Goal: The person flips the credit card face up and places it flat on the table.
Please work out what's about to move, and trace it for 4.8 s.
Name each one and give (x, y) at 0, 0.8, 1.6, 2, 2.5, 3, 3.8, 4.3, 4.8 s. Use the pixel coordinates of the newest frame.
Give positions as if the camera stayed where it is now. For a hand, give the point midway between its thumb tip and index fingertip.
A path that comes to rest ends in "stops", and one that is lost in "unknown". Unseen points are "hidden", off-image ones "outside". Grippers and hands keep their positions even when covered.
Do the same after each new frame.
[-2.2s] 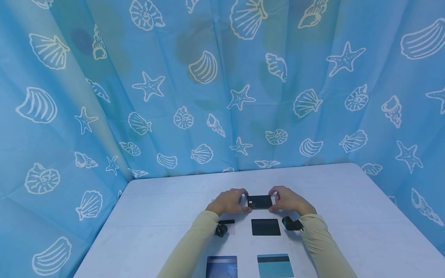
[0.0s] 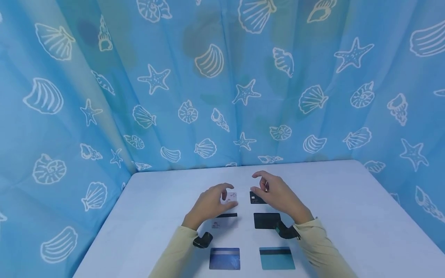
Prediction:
left hand: (239, 194) (228, 203) (222, 214) (220, 217) (219, 217) (219, 217) (219, 217) (219, 217) (222, 215)
right hand: (254, 182) (241, 199) (238, 211) (238, 215) stops

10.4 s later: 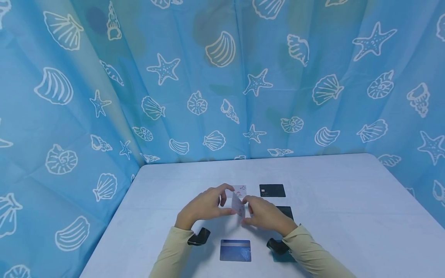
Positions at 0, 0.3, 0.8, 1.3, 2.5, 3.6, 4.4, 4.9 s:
left hand: (237, 199) (234, 199) (230, 202) (228, 205) (228, 209) stops

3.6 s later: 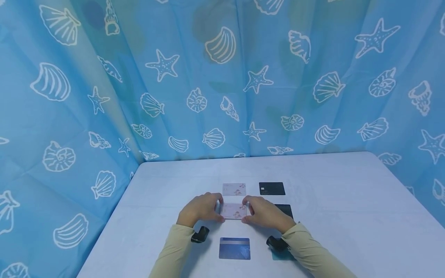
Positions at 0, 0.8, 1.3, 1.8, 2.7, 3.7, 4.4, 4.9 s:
left hand: (227, 209) (227, 209) (227, 209) (227, 210) (228, 200) (244, 182) (257, 193) (262, 199)
right hand: (244, 210) (244, 210) (244, 210) (245, 210) (249, 193) (275, 181) (278, 186) (281, 202)

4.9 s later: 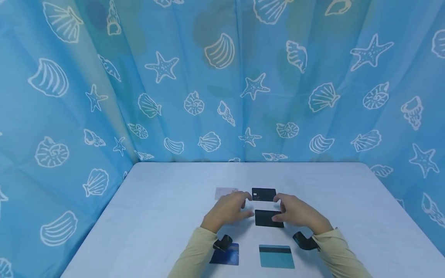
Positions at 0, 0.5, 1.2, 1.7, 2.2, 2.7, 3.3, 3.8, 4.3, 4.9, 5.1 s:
left hand: (255, 205) (259, 211) (259, 215) (259, 215) (259, 214) (259, 214) (258, 214) (259, 213) (263, 212) (267, 210) (268, 210)
right hand: (274, 208) (278, 215) (279, 217) (278, 216) (279, 217) (279, 217) (279, 217) (279, 215) (280, 212) (278, 210) (278, 209)

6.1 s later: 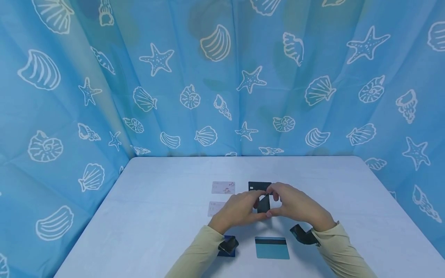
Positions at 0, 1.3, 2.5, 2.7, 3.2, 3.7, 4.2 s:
left hand: (269, 202) (268, 200) (266, 196) (264, 194) (261, 192) (258, 192) (257, 194)

